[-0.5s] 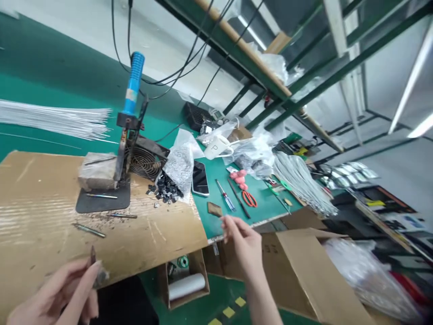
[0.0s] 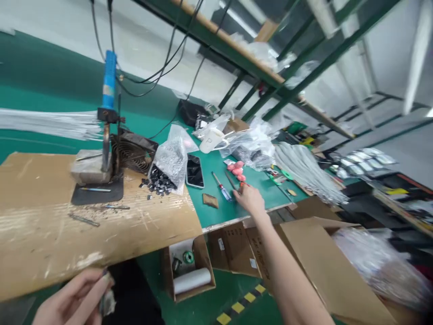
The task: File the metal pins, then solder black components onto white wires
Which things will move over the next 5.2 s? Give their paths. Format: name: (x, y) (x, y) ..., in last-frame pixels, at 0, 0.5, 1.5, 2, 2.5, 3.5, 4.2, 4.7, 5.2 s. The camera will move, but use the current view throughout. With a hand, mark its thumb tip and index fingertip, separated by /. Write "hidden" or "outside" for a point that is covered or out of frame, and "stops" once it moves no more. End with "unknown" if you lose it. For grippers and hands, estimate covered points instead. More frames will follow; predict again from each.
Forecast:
flat metal file: (232, 184) (205, 217) (128, 260) (124, 259) (118, 248) (122, 257) (126, 262) (121, 252) (119, 248)
right hand: (237, 180)/(242, 177) (213, 244)/(216, 224) (157, 274)/(140, 259) (151, 272)/(135, 256) (148, 270)/(133, 254) (150, 272)/(136, 256) (151, 273)/(137, 256) (151, 271)/(136, 253) (149, 268)/(135, 252)

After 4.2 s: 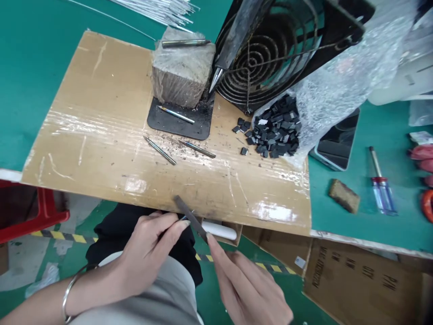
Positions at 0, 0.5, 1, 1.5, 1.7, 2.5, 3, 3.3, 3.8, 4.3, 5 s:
flat metal file: (193, 221) (188, 208) (186, 202) (193, 224) (184, 201) (195, 197) (185, 200) (188, 201) (188, 205) (196, 223) (191, 217)
left hand: (180, 219)/(166, 245) (177, 221)/(171, 245) (178, 219)/(165, 243) (177, 221)/(170, 245) (178, 222)/(170, 247) (179, 218)/(174, 249) (179, 219)/(172, 247) (182, 216)/(171, 249) (179, 216)/(171, 247) stops
right hand: (218, 243)/(215, 229) (218, 242)/(216, 226) (216, 236)/(215, 224) (223, 247)/(218, 233) (214, 237)/(212, 223) (219, 231)/(221, 221) (214, 234)/(214, 221) (217, 235)/(218, 223) (217, 239)/(216, 227) (220, 243)/(219, 228) (220, 241)/(218, 230)

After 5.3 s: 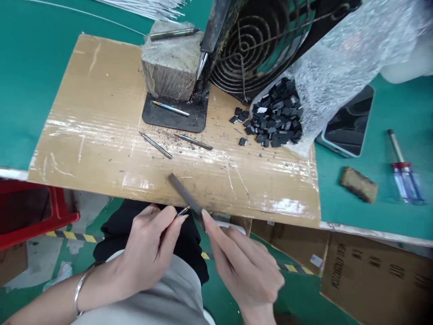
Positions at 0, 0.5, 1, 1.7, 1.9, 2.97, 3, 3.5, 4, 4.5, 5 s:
flat metal file: (188, 197) (195, 216) (194, 210) (183, 189) (185, 194) (191, 209) (188, 203) (190, 187) (181, 190) (183, 200) (189, 209)
right hand: (218, 232)/(216, 220) (223, 240)/(220, 226) (221, 238)/(219, 222) (209, 216)/(208, 200) (216, 225)/(212, 212) (217, 233)/(216, 221) (215, 231)/(215, 220) (218, 220)/(218, 207) (212, 221)/(208, 208) (214, 227)/(209, 213) (216, 228)/(211, 215)

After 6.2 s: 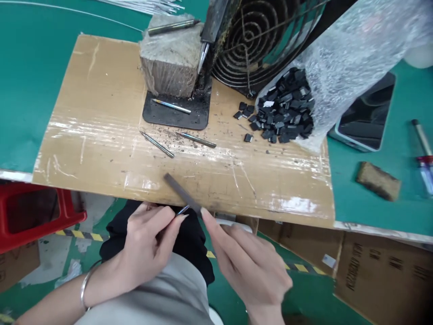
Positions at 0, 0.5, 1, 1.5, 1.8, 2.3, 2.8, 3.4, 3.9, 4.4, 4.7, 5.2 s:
flat metal file: (185, 196) (182, 195) (193, 212) (190, 198) (170, 222) (191, 199) (195, 215) (186, 197) (185, 198) (188, 208) (182, 196) (191, 215)
right hand: (220, 226)/(214, 215) (218, 228)/(207, 211) (223, 231)/(212, 218) (214, 229)/(207, 213) (209, 246)/(191, 232) (221, 231)/(212, 215) (226, 234)/(210, 222) (217, 222)/(214, 214) (219, 228)/(203, 212) (221, 230)/(212, 215) (218, 228)/(204, 211) (221, 232)/(204, 222)

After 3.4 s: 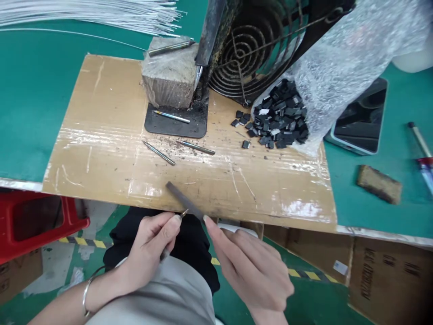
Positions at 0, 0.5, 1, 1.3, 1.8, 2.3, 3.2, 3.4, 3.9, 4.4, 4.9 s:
flat metal file: (187, 203) (186, 204) (189, 214) (184, 202) (193, 221) (185, 204) (192, 206) (188, 217) (189, 216) (186, 209) (181, 198)
left hand: (178, 215)/(165, 250) (176, 220)/(167, 246) (176, 223)/(169, 247) (176, 221)/(168, 247) (179, 219)/(175, 246) (177, 223)/(165, 247) (179, 220)/(167, 246) (176, 218)/(171, 248) (174, 221)/(178, 244) (175, 221)/(177, 243) (173, 220)/(178, 238)
right hand: (218, 227)/(214, 220) (221, 233)/(204, 218) (223, 235)/(212, 221) (220, 234)/(205, 217) (223, 238)/(206, 228) (222, 235)/(205, 225) (221, 230)/(212, 217) (226, 243)/(207, 233) (224, 238)/(210, 222) (222, 233)/(206, 219) (218, 230)/(202, 219)

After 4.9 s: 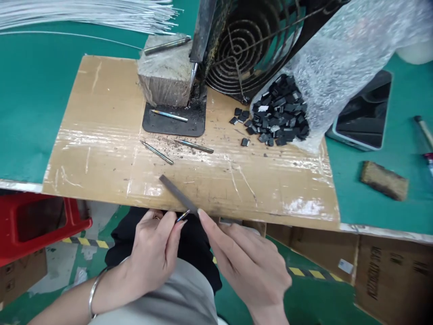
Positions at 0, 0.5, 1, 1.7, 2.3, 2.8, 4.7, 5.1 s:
flat metal file: (181, 197) (187, 216) (184, 203) (188, 209) (188, 213) (186, 209) hidden hidden
pointed metal pin: (183, 216) (182, 218) (182, 217) (182, 215) (182, 215) (182, 218) (161, 44) (157, 45)
left hand: (173, 219)/(177, 238) (173, 221)/(176, 242) (173, 220)/(174, 243) (177, 219)/(171, 248) (178, 214)/(167, 255) (173, 221)/(169, 246) (160, 59)/(158, 51) (125, 148)/(128, 144)

